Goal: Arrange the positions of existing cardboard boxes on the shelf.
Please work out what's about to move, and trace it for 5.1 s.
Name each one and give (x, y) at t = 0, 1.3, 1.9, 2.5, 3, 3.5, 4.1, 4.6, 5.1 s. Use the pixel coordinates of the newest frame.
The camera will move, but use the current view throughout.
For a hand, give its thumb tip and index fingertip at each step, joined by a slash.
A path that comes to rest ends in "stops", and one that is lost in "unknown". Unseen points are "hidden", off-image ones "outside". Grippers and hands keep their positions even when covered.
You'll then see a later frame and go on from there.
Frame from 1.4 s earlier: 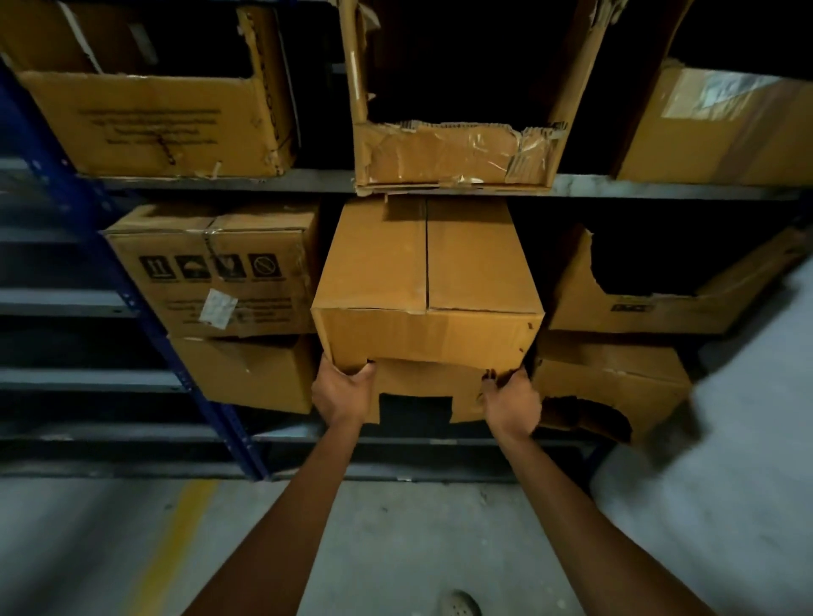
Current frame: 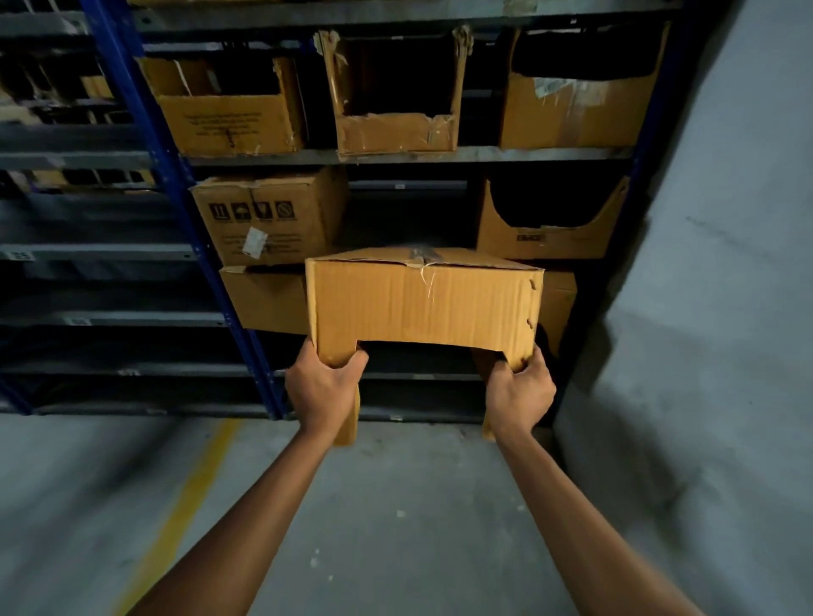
stapled cardboard box with rectangular cutout: (426, 311) (392, 454) (374, 445) (390, 407) (419, 330) (413, 264) (400, 241) (397, 240) (391, 240)
left hand: (363, 348)/(337, 351) (377, 400)/(373, 378) (356, 388)/(343, 354) (322, 392)/(313, 379) (333, 310)/(317, 289) (336, 262)/(323, 242) (336, 246)/(324, 227) (344, 254)/(324, 233) (320, 253)/(333, 246)
right hand: (507, 362)/(523, 340) (374, 399)/(365, 334) (403, 387)/(431, 383) (435, 375)/(461, 377) (479, 308)/(509, 317) (469, 255)/(502, 262) (447, 243)/(479, 243) (426, 255)/(468, 252) (426, 267)/(451, 264)

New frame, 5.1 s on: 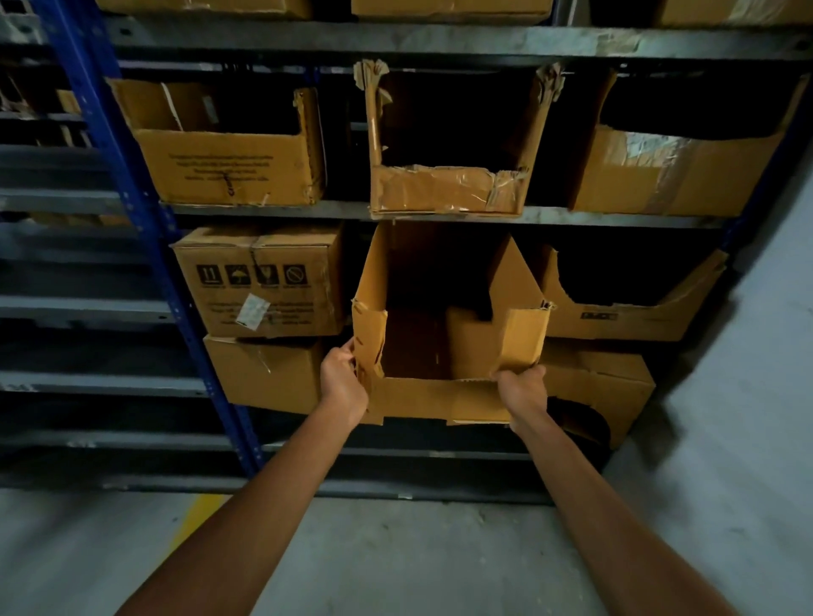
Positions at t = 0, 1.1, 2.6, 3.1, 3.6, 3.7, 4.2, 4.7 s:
stapled cardboard box with rectangular cutout: (445, 333) (445, 282) stops
Crompton printed cardboard box with labels and curved cutout: (263, 279) (263, 279) (267, 279) (275, 280) (262, 291) (256, 298) (195, 366) (139, 481)
left hand: (351, 354)/(367, 340) (383, 273)/(392, 274) (168, 273)/(179, 282) (173, 256)/(200, 263) (159, 272)/(180, 279) (144, 279)/(168, 287) outside/(37, 396) outside
right hand: (494, 374)/(523, 368) (478, 300)/(495, 300) (306, 288)/(336, 277) (332, 258)/(340, 270) (323, 279)/(328, 283) (316, 288)/(329, 293) (257, 392)/(291, 391) (203, 545)/(254, 476)

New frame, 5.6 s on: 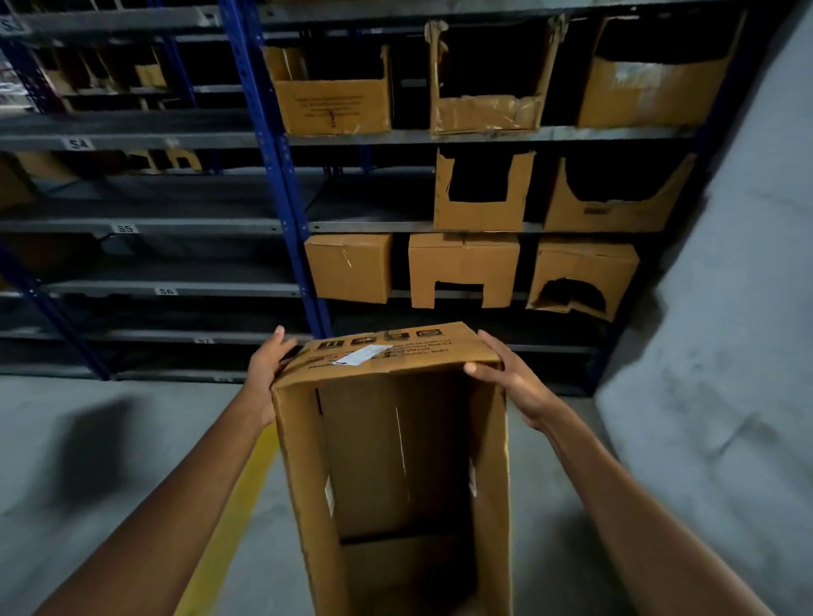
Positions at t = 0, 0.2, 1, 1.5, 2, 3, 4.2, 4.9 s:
Crompton printed cardboard box with labels and curved cutout: (396, 470) (391, 462) (378, 431) (357, 403) (364, 429) (393, 431) (332, 489) (318, 509)
left hand: (288, 328)/(301, 342) (277, 332)/(299, 350) (375, 317)/(385, 292) (402, 304)/(416, 298) (386, 329)/(390, 337) (368, 330)/(348, 355) (375, 384)/(343, 407) (380, 421)/(379, 446)
right hand: (459, 371)/(469, 336) (470, 368)/(469, 317) (400, 314)/(392, 289) (376, 343)/(389, 341) (395, 287)/(425, 312) (454, 330)/(469, 364) (390, 393)/(385, 427) (369, 427)/(385, 412)

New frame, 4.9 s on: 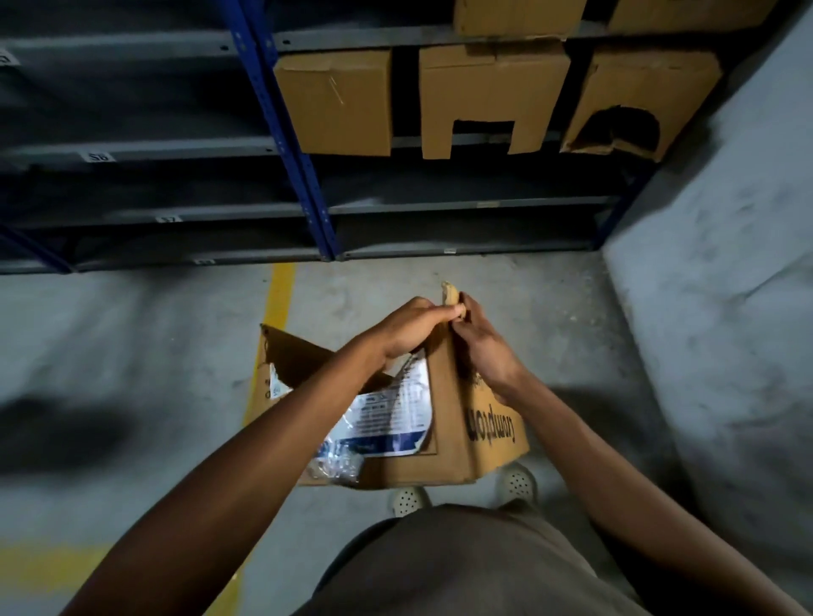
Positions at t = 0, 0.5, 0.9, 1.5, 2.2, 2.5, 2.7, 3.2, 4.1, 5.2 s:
Crompton printed cardboard box with labels and curved cutout: (400, 406) (425, 444) (438, 415) (441, 296) (376, 42) (369, 0) outside outside outside outside
plain long cardboard box: (337, 104) (337, 104) (337, 104) (337, 104) hidden hidden hidden hidden hidden (327, 72)
left hand: (460, 305)/(461, 334) (461, 306)/(486, 342) (353, 364)/(304, 338) (319, 237)/(326, 253) outside outside outside outside outside (286, 84)/(285, 77)
right hand: (448, 313)/(455, 292) (472, 335)/(471, 338) (531, 341)/(515, 310) (564, 192)/(553, 170) outside outside outside outside outside (371, 89)/(386, 88)

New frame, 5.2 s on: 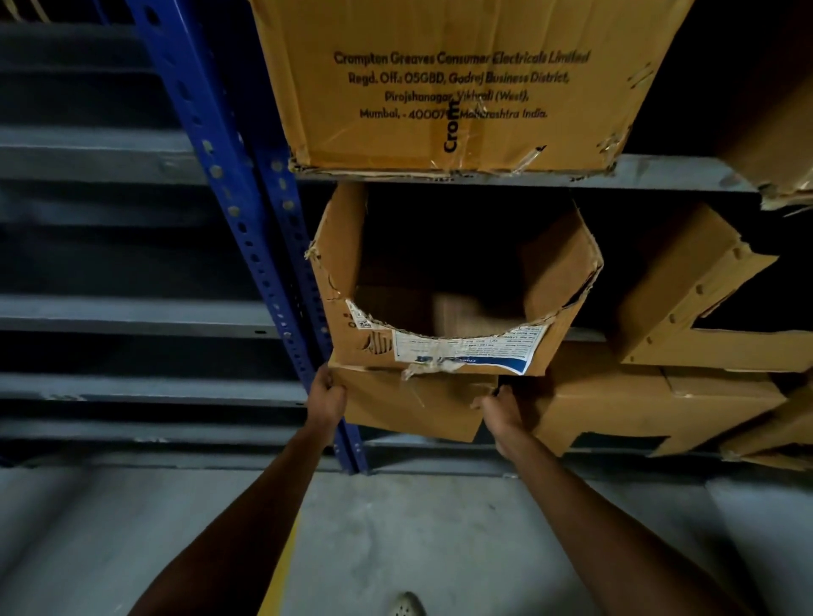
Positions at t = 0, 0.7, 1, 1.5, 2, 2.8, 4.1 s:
plain long cardboard box: (413, 401) (426, 434) (448, 480) (473, 593) outside outside outside
left hand: (342, 383)/(341, 365) (356, 450)/(345, 442) (374, 560)/(369, 541) outside outside unknown
right hand: (472, 406)/(488, 392) (493, 471)/(504, 445) (535, 561)/(544, 531) outside outside unknown

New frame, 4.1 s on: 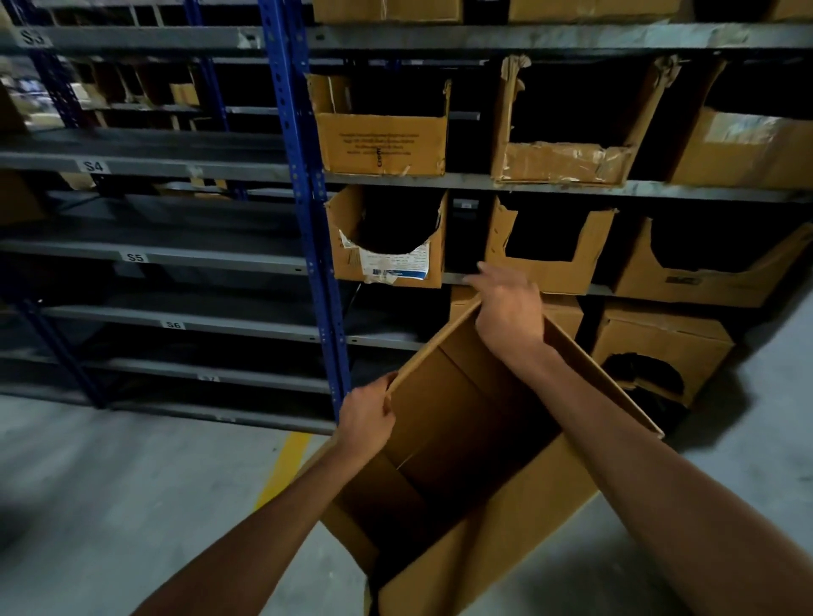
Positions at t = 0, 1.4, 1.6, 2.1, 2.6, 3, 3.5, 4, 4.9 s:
plain long cardboard box: (470, 457) (411, 485) (391, 491) (356, 497) (356, 468) (347, 452) (342, 412) (367, 363) (380, 331)
left hand: (391, 401)/(400, 372) (315, 417)/(318, 413) (321, 429)/(317, 432) (290, 442)/(287, 451) (291, 418)/(292, 433) (281, 423)/(279, 419) (267, 383)/(274, 384) (302, 353)/(312, 345) (313, 340)/(331, 338)
right hand: (483, 303)/(464, 275) (374, 407)/(366, 378) (361, 444)/(360, 418) (422, 455)/(432, 411) (440, 428)/(450, 422) (426, 412)/(437, 405) (420, 396)/(429, 376) (429, 362)/(440, 349) (417, 337)/(422, 355)

